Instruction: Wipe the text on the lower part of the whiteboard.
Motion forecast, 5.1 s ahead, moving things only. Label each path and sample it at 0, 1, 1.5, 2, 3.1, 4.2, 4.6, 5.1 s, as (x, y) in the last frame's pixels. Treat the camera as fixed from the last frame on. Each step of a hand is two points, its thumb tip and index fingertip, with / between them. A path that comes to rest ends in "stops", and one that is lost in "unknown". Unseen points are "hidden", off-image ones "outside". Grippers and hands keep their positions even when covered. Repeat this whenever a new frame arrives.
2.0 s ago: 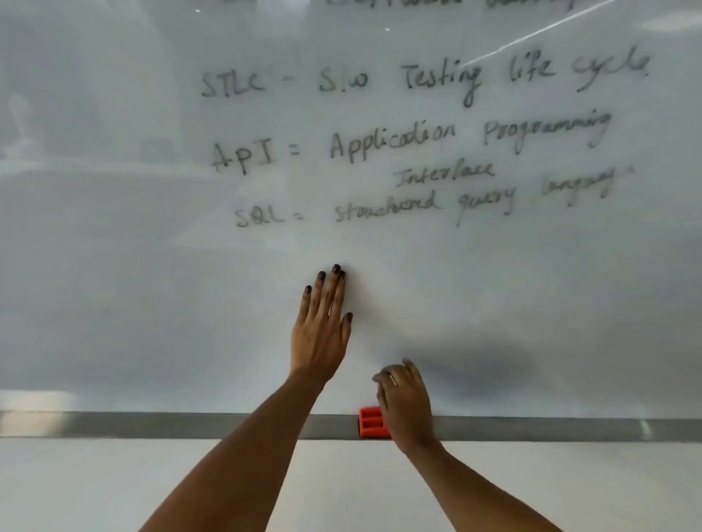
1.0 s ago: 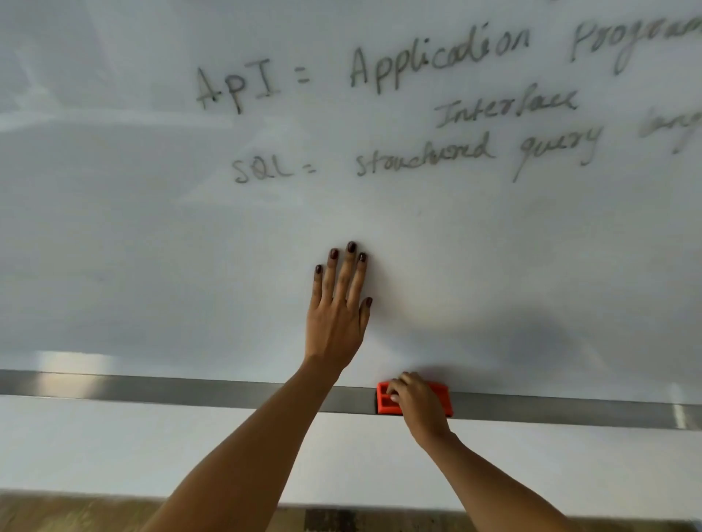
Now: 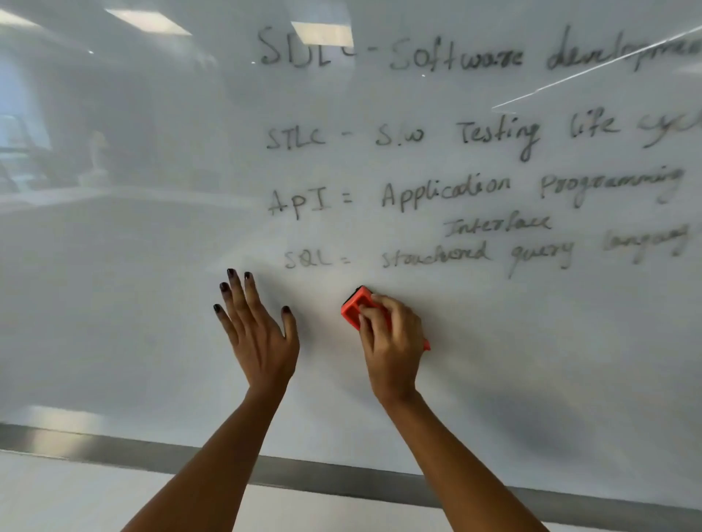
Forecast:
red whiteboard eraser: (382, 322) (332, 286) (293, 283) (342, 268) (388, 301) (452, 284) (448, 288) (473, 280)
left hand: (280, 310)/(242, 276) (277, 290)/(243, 261) (277, 291)/(242, 262) (276, 290)/(242, 263) (326, 290)/(303, 254) (383, 294)/(363, 257) (394, 288)/(375, 252) (395, 290)/(376, 253)
right hand: (369, 310)/(369, 308) (322, 291)/(333, 261) (291, 289)/(292, 258) (326, 274)/(350, 244) (380, 308)/(388, 275) (433, 293)/(456, 261) (435, 295)/(454, 265) (450, 283)/(482, 262)

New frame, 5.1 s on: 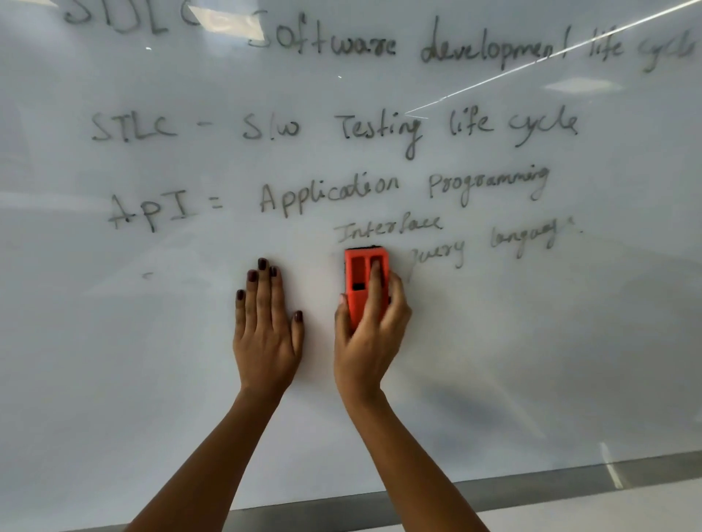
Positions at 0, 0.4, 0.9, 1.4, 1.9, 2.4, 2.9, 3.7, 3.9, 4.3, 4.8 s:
red whiteboard eraser: (367, 290) (350, 301) (441, 283) (450, 285) (399, 285) (538, 277) (563, 251) (483, 271) (505, 272) (429, 298) (221, 308)
left hand: (289, 306)/(262, 266) (287, 307)/(261, 268) (287, 310)/(260, 273) (286, 315)/(262, 278) (287, 317)/(263, 281) (286, 318)/(261, 283) (289, 320)/(264, 284) (289, 320)/(264, 286) (288, 322)/(262, 285) (266, 341)/(213, 317) (141, 326)/(80, 307)
right hand: (347, 294)/(378, 267) (340, 308)/(358, 274) (424, 289)/(450, 260) (426, 287)/(461, 269) (379, 291)/(410, 264) (531, 264)/(564, 258) (550, 243)/(583, 227) (465, 277)/(491, 248) (495, 263)/(524, 254) (407, 298)/(438, 278) (220, 317)/(216, 282)

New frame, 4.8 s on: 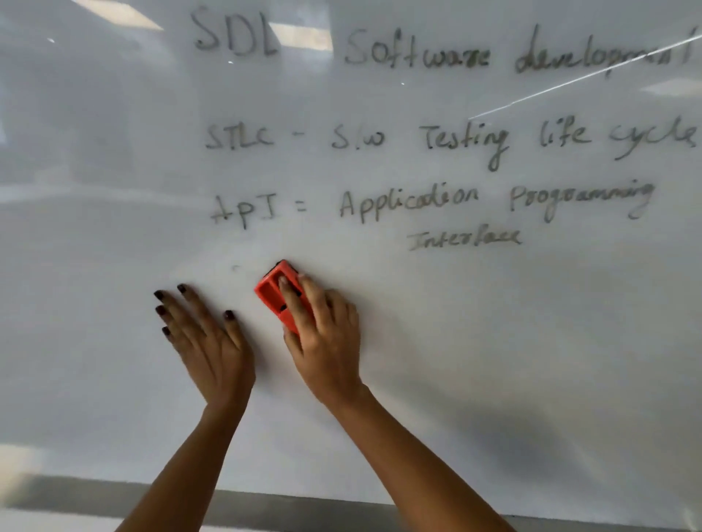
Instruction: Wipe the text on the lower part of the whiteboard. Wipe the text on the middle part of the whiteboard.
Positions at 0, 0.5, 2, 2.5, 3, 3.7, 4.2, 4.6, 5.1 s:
red whiteboard eraser: (292, 303) (246, 283) (308, 223) (405, 219) (440, 219) (477, 264) (508, 271) (463, 247) (263, 211)
left hand: (221, 312)/(176, 290) (220, 319)/(169, 295) (206, 300)/(159, 275) (240, 285)/(206, 247) (263, 276)/(229, 241) (261, 278)/(228, 245) (259, 280)/(227, 246) (262, 279)/(230, 244) (271, 276)/(221, 247)
right hand: (290, 311)/(289, 278) (237, 295)/(247, 259) (296, 236)/(314, 196) (381, 224)/(419, 197) (415, 222)/(450, 192) (454, 265)/(492, 244) (491, 263)/(535, 250) (435, 245)/(477, 229) (251, 225)/(270, 183)

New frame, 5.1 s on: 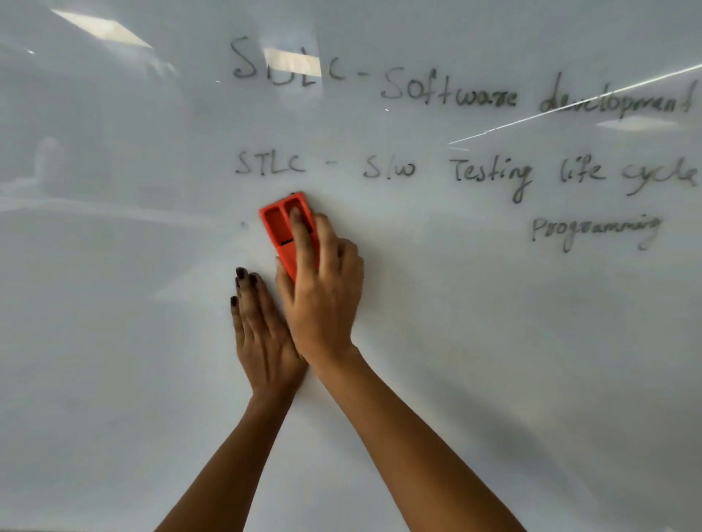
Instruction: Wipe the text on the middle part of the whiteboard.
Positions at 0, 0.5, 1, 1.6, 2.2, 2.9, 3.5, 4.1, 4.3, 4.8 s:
red whiteboard eraser: (295, 239) (369, 261) (481, 259) (565, 249) (611, 248) (700, 182) (613, 185) (622, 188) (589, 188) (592, 254)
left hand: (294, 303)/(246, 274) (276, 313)/(235, 282) (347, 286)/(324, 243) (388, 287)/(371, 244) (391, 287)/(373, 245) (390, 288)/(373, 245) (389, 289)/(372, 246) (388, 289)/(373, 247) (388, 289)/(372, 247) (360, 288)/(334, 247)
right hand: (282, 253)/(304, 211) (360, 275)/(382, 237) (464, 267)/(492, 234) (545, 257)/(577, 226) (585, 256)/(621, 226) (676, 178)/outside (589, 190)/(629, 160) (593, 194)/(634, 170) (565, 199)/(607, 163) (571, 254)/(603, 237)

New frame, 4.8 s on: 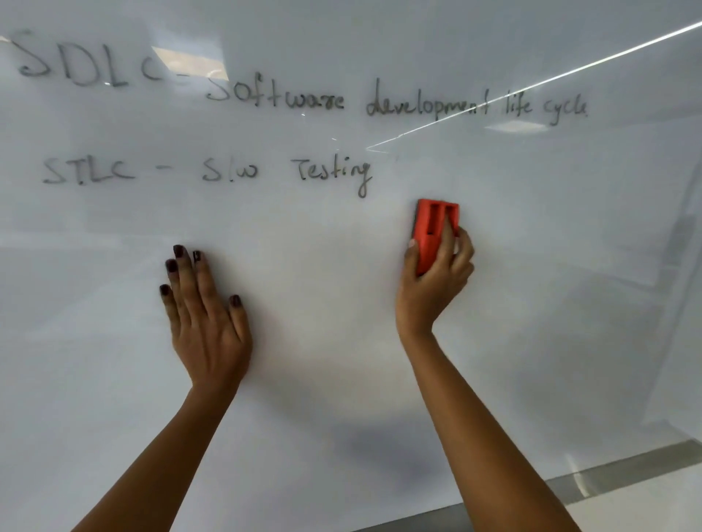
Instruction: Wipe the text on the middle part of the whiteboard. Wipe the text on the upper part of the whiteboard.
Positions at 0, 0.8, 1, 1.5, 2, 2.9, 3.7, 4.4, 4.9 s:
red whiteboard eraser: (432, 238) (374, 193) (397, 188) (359, 179) (299, 181) (260, 173) (222, 225) (77, 172) (237, 199)
left hand: (223, 294)/(187, 255) (174, 306)/(137, 265) (174, 307)/(138, 265) (174, 307)/(136, 265) (172, 308)/(137, 265) (173, 308)/(140, 266) (173, 311)/(125, 271) (122, 305)/(51, 275) (101, 313)/(48, 276)
right hand: (415, 239)/(440, 223) (359, 202)/(384, 166) (375, 194)/(404, 169) (343, 192)/(367, 155) (286, 196)/(304, 154) (238, 191)/(261, 144) (209, 239)/(222, 196) (73, 196)/(84, 149) (217, 216)/(241, 173)

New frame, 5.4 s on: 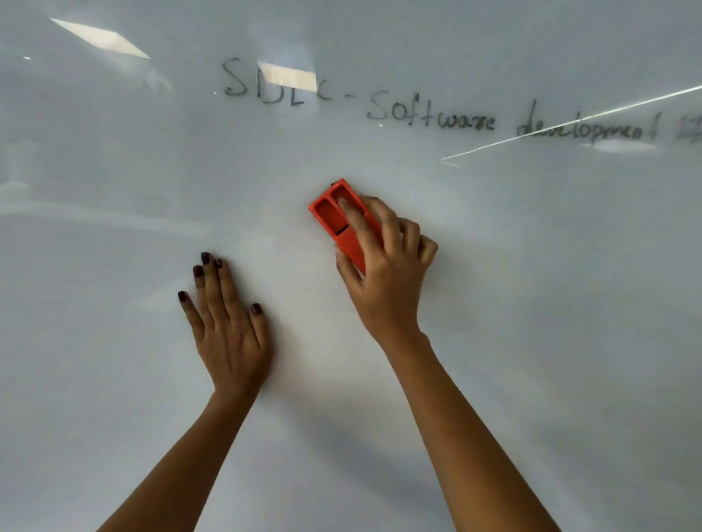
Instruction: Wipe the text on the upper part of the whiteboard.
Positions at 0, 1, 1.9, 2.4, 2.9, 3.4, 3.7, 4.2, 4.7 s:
red whiteboard eraser: (349, 226) (232, 109) (293, 210) (427, 214) (413, 116) (526, 125) (338, 137) (435, 96) (353, 141)
left hand: (245, 302)/(211, 262) (223, 243)/(186, 201) (220, 247)/(184, 203) (256, 240)/(230, 190) (267, 242)/(236, 196) (266, 243)/(237, 197) (268, 244)/(237, 200) (272, 244)/(238, 202) (284, 245)/(240, 206)
right hand: (342, 241)/(350, 198) (234, 135)/(233, 78) (289, 226)/(294, 181) (420, 226)/(436, 184) (390, 136)/(425, 89) (497, 128)/(542, 106) (331, 163)/(341, 104) (401, 107)/(447, 75) (345, 168)/(360, 113)

